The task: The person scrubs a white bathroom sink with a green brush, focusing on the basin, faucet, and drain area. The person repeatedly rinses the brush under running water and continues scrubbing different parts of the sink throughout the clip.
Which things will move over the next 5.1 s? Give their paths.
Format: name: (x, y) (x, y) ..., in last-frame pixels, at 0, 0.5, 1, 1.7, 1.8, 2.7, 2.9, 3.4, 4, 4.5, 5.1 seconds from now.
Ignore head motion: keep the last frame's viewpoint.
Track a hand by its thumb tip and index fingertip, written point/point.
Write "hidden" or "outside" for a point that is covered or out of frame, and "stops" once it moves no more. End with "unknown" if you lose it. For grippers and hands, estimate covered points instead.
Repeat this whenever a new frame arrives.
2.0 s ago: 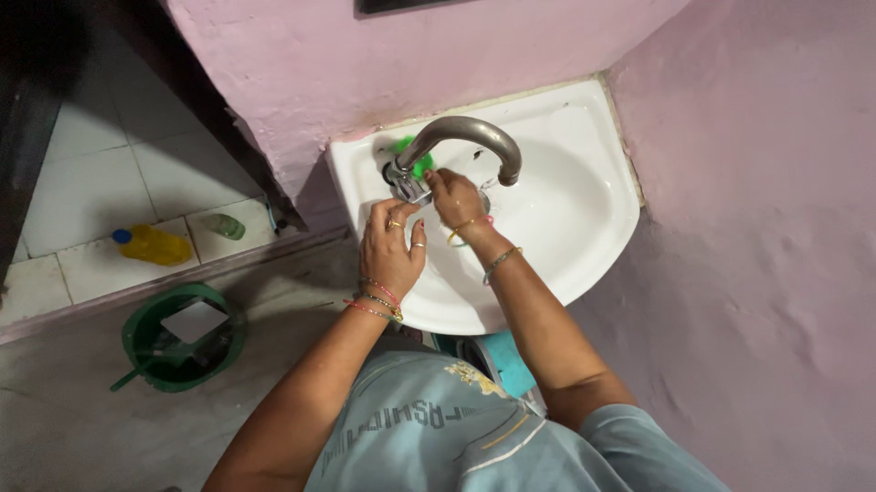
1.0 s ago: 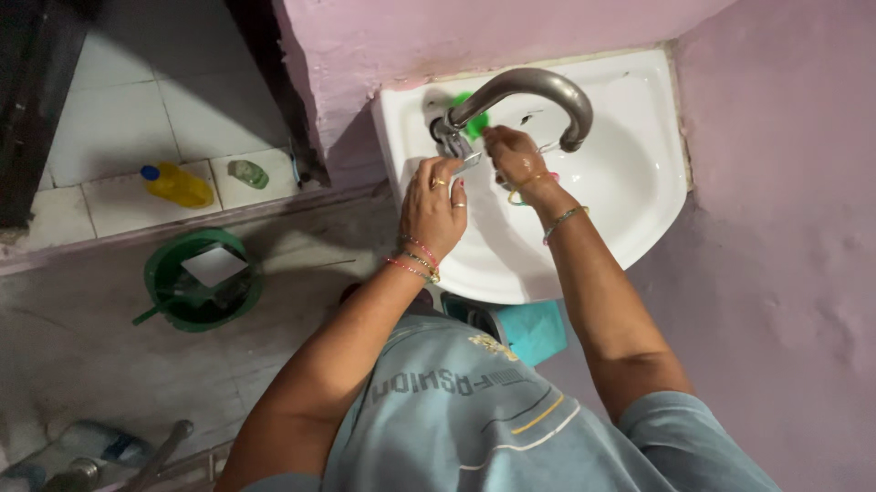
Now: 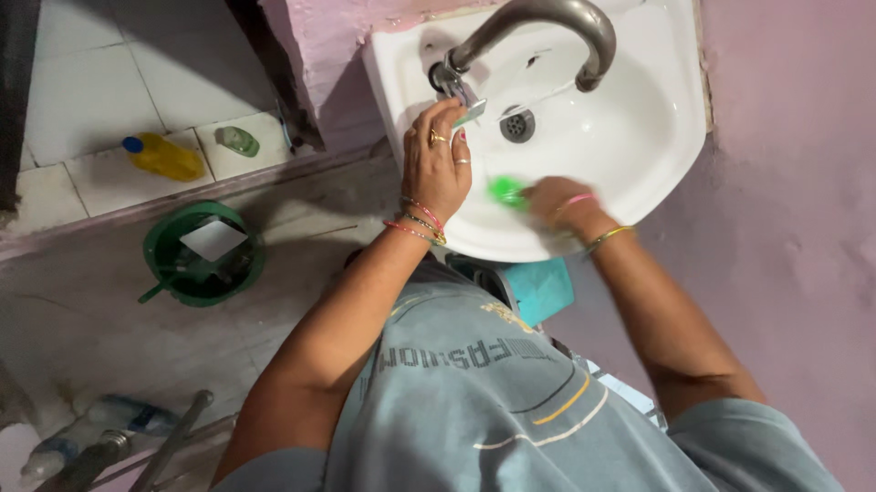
green scrub brush: (516, 195) (503, 219) (469, 206) (446, 161) (460, 164) (460, 122) (465, 148) (564, 241) (666, 186) (664, 149) (663, 136)
left hand: (460, 138)/(461, 109) (464, 136)/(465, 109) (427, 120)/(438, 102) (420, 157)/(413, 159) (420, 156)/(413, 159) (424, 133)/(422, 135) (436, 135)/(432, 133) (512, 216)/(507, 199) (498, 219)/(487, 203) stops
right hand: (532, 201)/(533, 198) (540, 221)/(533, 209) (478, 221)/(491, 233) (460, 186)/(469, 151) (468, 192)/(474, 157) (477, 154)/(473, 132) (483, 204)/(481, 182) (591, 254)/(595, 250) (650, 205)/(653, 206) (668, 165)/(669, 161) (655, 142)/(660, 131)

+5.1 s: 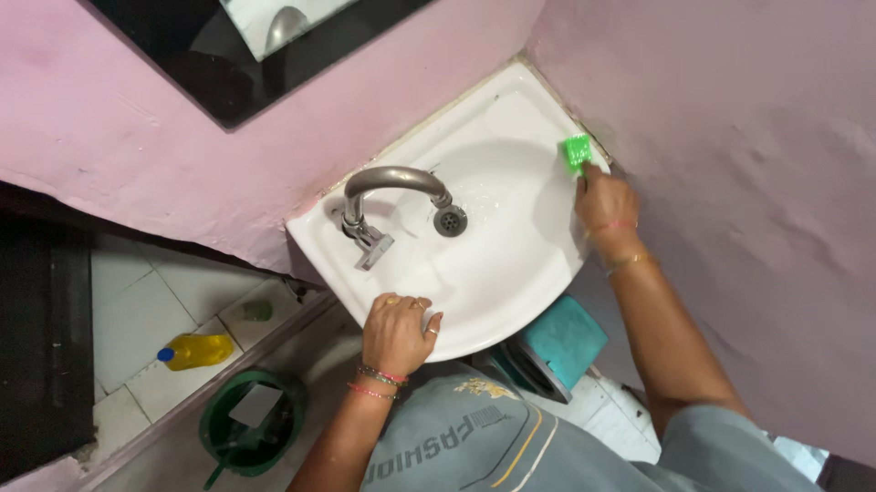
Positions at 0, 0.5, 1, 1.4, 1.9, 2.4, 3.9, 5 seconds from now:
green scrub brush: (580, 161) (592, 169) (587, 150) (535, 99) (569, 119) (520, 109) (474, 146) (442, 186)
right hand: (575, 171)/(576, 157) (593, 181)/(591, 164) (590, 168)/(588, 154) (552, 119)/(547, 109) (563, 141)/(567, 127) (512, 128)/(517, 117) (489, 165)/(489, 148) (475, 185)/(493, 184)

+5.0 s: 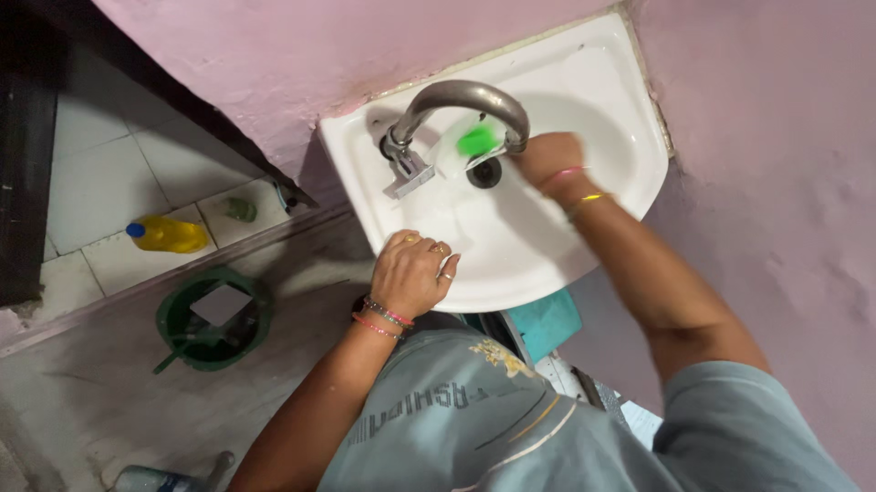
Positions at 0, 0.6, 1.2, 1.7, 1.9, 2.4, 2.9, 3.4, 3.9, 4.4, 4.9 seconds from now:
green scrub brush: (485, 142) (462, 169) (582, 148) (640, 157) (628, 191) (611, 225) (585, 261) (490, 292) (461, 258) (425, 226) (490, 195)
left hand: (456, 258)/(446, 258) (454, 259)/(444, 259) (450, 257)/(440, 259) (450, 257)/(440, 258) (450, 258)/(439, 258) (451, 258)/(440, 260) (454, 259)/(446, 253) (405, 236)/(426, 223) (399, 225)/(412, 211) (381, 204)/(389, 185) (399, 197)/(405, 177)
right hand: (520, 151)/(537, 155) (485, 171)/(498, 182) (593, 151)/(610, 158) (644, 165)/(666, 181) (650, 193)/(664, 200) (625, 253)/(620, 282) (575, 285)/(571, 298) (503, 292)/(508, 301) (486, 270)/(494, 287) (453, 261)/(465, 256) (507, 216)/(511, 221)

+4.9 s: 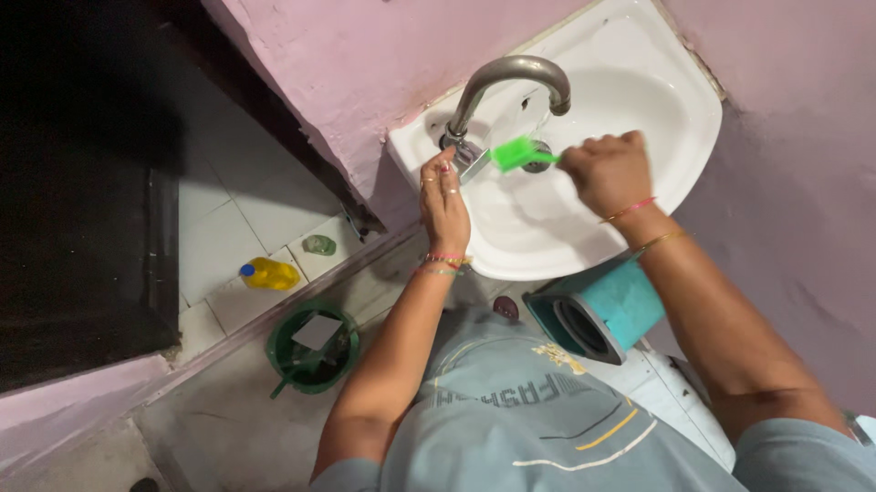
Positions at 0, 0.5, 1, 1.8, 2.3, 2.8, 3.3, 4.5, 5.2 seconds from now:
green scrub brush: (528, 154) (489, 147) (527, 153) (495, 129) (488, 153) (536, 132) (484, 107) (530, 93) (511, 139)
left hand: (445, 170)/(448, 155) (447, 166)/(432, 139) (455, 168)/(435, 139) (450, 166)/(432, 134) stops
right hand: (548, 171)/(553, 176) (521, 152)/(526, 156) (543, 158)/(549, 170) (503, 136)/(503, 159) (499, 145)/(500, 170) (552, 154)/(552, 178) (499, 117)/(503, 136) (547, 114)/(540, 117) (528, 155)/(530, 168)

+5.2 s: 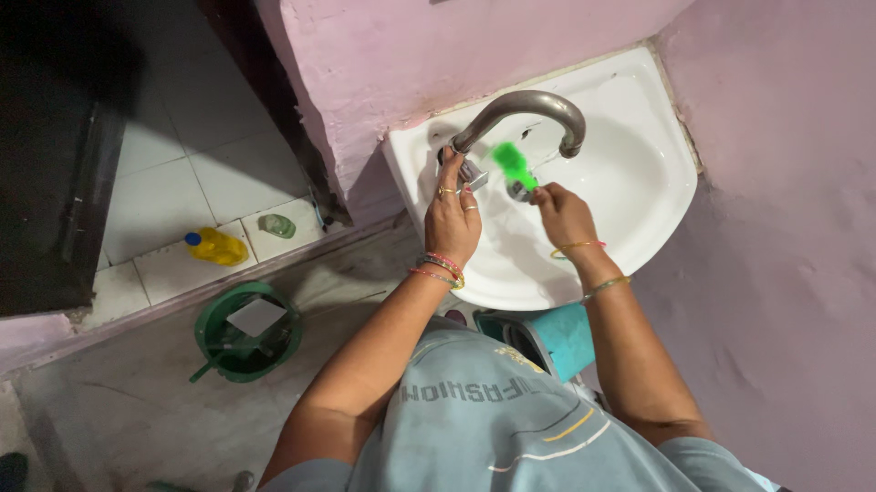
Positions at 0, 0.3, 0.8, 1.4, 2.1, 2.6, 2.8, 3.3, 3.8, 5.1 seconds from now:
green scrub brush: (521, 175) (522, 138) (494, 202) (510, 254) (675, 227) (583, 270) (630, 243) (614, 242) (618, 237) (416, 201)
left hand: (465, 195)/(456, 155) (464, 195)/(457, 155) (463, 194)/(455, 155) (463, 193)/(455, 153) (465, 194)/(455, 154) (463, 195)/(453, 159) (453, 199)/(441, 165) (446, 190)/(440, 157) (442, 186)/(433, 151) (416, 222)/(421, 227)
right hand: (536, 193)/(533, 205) (530, 164)/(525, 177) (523, 207)/(527, 211) (553, 246)/(554, 247) (684, 241)/(679, 248) (621, 274)/(611, 278) (629, 262)/(614, 276) (605, 256)/(597, 269) (614, 258)/(605, 276) (493, 282)/(495, 252)

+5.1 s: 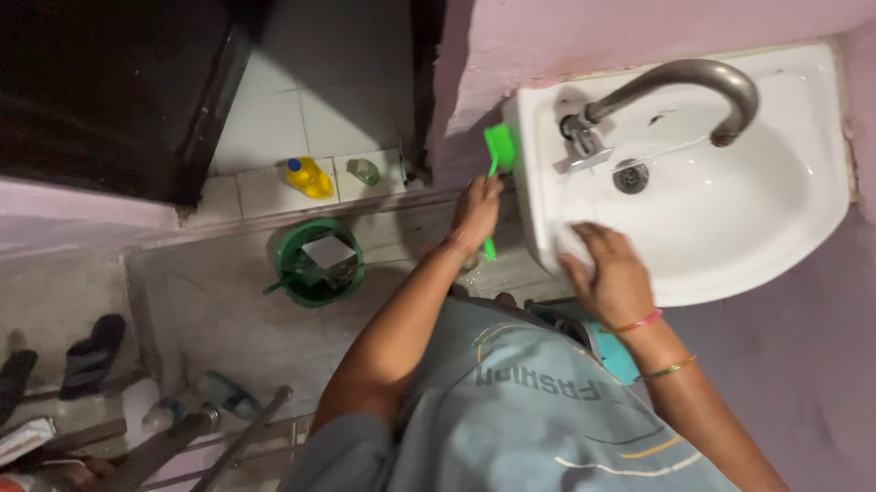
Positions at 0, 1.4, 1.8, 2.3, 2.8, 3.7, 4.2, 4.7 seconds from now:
green scrub brush: (495, 161) (517, 195) (508, 190) (458, 193) (463, 198) (552, 212) (567, 213) (635, 156)
left hand: (490, 183)/(493, 189) (520, 213)/(511, 209) (509, 213)/(504, 210) (466, 213)/(465, 211) (469, 217)/(467, 215) (537, 237)/(538, 210) (555, 229)/(558, 204) (622, 175)/(622, 153)
right hand: (559, 260)/(569, 228) (654, 90)/(642, 99) (635, 96)/(622, 92) (534, 189)/(526, 145) (717, 251)/(690, 224) (659, 236)/(652, 236) (750, 243)/(739, 232) (689, 179)/(679, 175)

